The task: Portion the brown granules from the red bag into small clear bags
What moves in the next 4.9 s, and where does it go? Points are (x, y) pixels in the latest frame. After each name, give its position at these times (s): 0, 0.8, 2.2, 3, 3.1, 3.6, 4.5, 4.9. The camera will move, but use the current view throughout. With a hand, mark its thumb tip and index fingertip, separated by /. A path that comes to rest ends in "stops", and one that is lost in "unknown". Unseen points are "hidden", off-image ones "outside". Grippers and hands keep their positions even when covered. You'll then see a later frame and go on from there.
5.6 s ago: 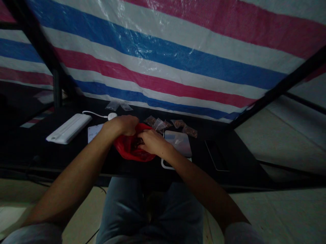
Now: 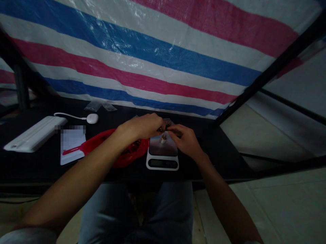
right hand: (169, 132)/(165, 131) (171, 139)/(169, 139) (165, 134)/(163, 135) (168, 137)/(166, 136) (168, 138)/(166, 136) (168, 138)/(167, 138) (169, 138)/(168, 138) (169, 135)/(167, 135)

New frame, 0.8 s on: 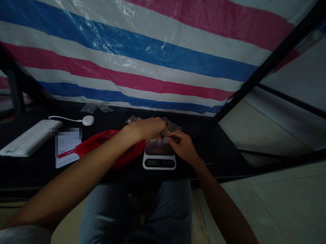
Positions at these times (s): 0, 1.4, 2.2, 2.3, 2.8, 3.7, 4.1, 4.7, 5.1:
small clear measuring cup: (161, 138) (160, 138) (160, 138) (160, 138) (160, 139) (160, 138) (159, 138) (161, 135) (158, 128)
small clear zip bag: (138, 124) (138, 124) (138, 124) (138, 124) (138, 124) (141, 123) (142, 123) (149, 133) (149, 131)
left hand: (159, 138)/(164, 138) (148, 141)/(152, 148) (159, 137)/(163, 139) (159, 138)/(163, 140) (159, 137)/(165, 138) (148, 122)/(142, 113) (146, 123)/(142, 116) (152, 135)/(152, 116) (153, 138)/(152, 117)
right hand: (167, 138)/(165, 138) (161, 133)/(159, 134) (163, 137)/(162, 135) (163, 137)/(162, 135) (164, 137)/(163, 137) (164, 137)/(164, 137) (164, 134)/(163, 134) (161, 140)/(161, 132) (159, 133)/(156, 124)

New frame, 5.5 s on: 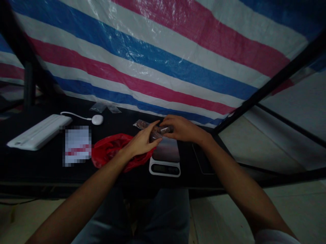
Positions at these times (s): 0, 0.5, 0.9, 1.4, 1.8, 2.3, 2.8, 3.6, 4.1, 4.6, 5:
red plastic bag of granules: (120, 149) (120, 149) (120, 149) (120, 149) (120, 149) (120, 149) (120, 149) (126, 152) (131, 150) (130, 154) (130, 154)
small clear measuring cup: (165, 130) (163, 128) (167, 125) (164, 143) (165, 147) stops
small clear zip bag: (156, 134) (156, 132) (154, 130) (153, 132) (154, 130) (153, 130) (154, 133) (172, 128) stops
small clear zip bag: hidden hidden hidden hidden hidden hidden hidden hidden (178, 135) (161, 138) (147, 145)
left hand: (160, 139)/(160, 120) (160, 138)/(159, 119) (159, 133)/(156, 118) (162, 136)/(154, 117) (154, 123)/(153, 125) (153, 123)/(152, 124) (156, 127)/(155, 128) (119, 138)/(108, 134) (127, 132)/(131, 124) (153, 137)/(151, 143) (148, 147)/(142, 152)
right hand: (164, 134)/(159, 131) (163, 133)/(152, 127) (168, 132)/(161, 123) (161, 136)/(160, 135) (164, 125)/(162, 128) (159, 127)/(159, 129) (157, 127)/(157, 129) (171, 125)/(168, 124) (180, 140)/(178, 137) (164, 143)/(160, 133) (152, 154)/(152, 140)

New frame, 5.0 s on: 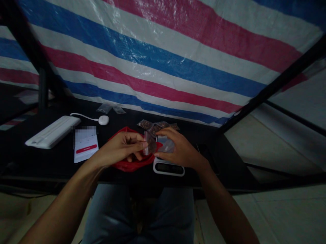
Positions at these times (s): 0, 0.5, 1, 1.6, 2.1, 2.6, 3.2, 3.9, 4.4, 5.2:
small clear zip bag: (173, 127) (173, 127) (173, 127) (173, 127) (173, 128) (174, 128) (176, 121) (164, 131) (150, 136) (140, 166)
small clear zip bag: (150, 144) (150, 155) (147, 151) (139, 140) (138, 143) (163, 122) (174, 131) stops
left hand: (152, 146)/(146, 150) (153, 162)/(149, 164) (145, 153)/(145, 150) (140, 145)/(138, 140) (135, 146)/(139, 139) (168, 131)/(162, 124) (179, 121)/(174, 122) (168, 137)/(166, 137) (149, 130)/(148, 132) (146, 150)/(144, 153)
right hand: (155, 153)/(155, 139) (149, 152)/(152, 160) (155, 153)/(159, 156) (182, 124)/(181, 130) (180, 126)/(178, 124) (177, 131)/(177, 128) (178, 127)/(179, 119) (165, 130)/(168, 137) (161, 133)/(162, 138) (142, 179)/(141, 165)

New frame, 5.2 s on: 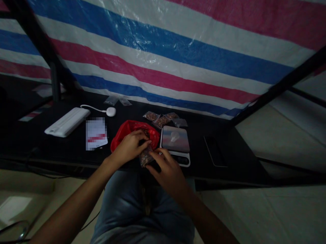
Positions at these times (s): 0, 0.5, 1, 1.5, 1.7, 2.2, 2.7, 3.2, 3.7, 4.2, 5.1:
small clear zip bag: (146, 155) (144, 135) (138, 121) (138, 133) (139, 131) (138, 130) (134, 123) (179, 106) (181, 118) hidden hidden
small clear zip bag: (172, 117) (172, 117) (172, 117) (172, 117) (172, 117) (172, 117) (172, 115) (194, 100) (180, 106) (177, 111) (169, 108)
left hand: (151, 140)/(150, 143) (150, 144)/(151, 131) (140, 127)/(144, 124) (138, 140)/(139, 129) (138, 136)/(139, 128) (135, 134)/(138, 129) (145, 119)/(142, 115) (186, 111)/(182, 100) (180, 106)/(175, 107) (183, 113)/(176, 116) (174, 111)/(174, 109)
right hand: (148, 167)/(148, 154) (146, 131)/(144, 132) (179, 111)/(176, 110) (184, 124)/(181, 119) (189, 123)/(188, 119) (178, 120)/(176, 111) (177, 119)/(175, 115) (194, 107)/(194, 105) (186, 111)/(184, 107) (176, 115)/(177, 116) (186, 106)/(183, 113)

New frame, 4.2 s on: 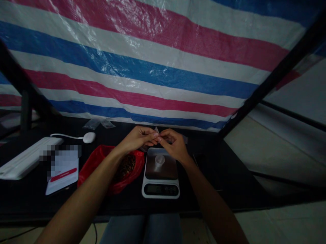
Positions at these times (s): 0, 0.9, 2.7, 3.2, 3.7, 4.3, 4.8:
small clear zip bag: (157, 134) (148, 133) (118, 149) (147, 130) (163, 142) stops
small clear zip bag: (146, 143) (146, 143) (146, 143) (146, 143) (148, 142) (147, 133) (156, 143)
left hand: (163, 137)/(158, 139) (153, 136)/(155, 131) (111, 159)/(123, 151) (151, 136)/(153, 133) (139, 149)/(141, 150) (144, 136)/(145, 137) (159, 142)/(157, 147)
right hand: (158, 138)/(159, 138) (166, 128)/(165, 134) (168, 131)/(167, 134) (170, 130)/(169, 132) (171, 131)/(169, 131) (166, 134)/(165, 135) (156, 145)/(157, 149)

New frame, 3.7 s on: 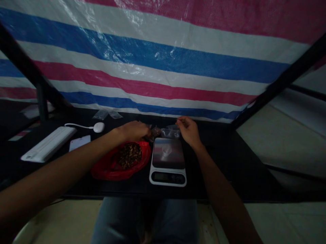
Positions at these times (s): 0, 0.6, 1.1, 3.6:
small clear zip bag: (154, 132) (153, 124) (162, 133) (128, 145)
left hand: (145, 139)/(148, 140) (150, 126)/(151, 127) (166, 132)/(163, 137) (124, 141)/(125, 143)
right hand: (178, 121)/(176, 121) (173, 124)/(171, 125) (162, 135)/(163, 139) (169, 125)/(171, 131)

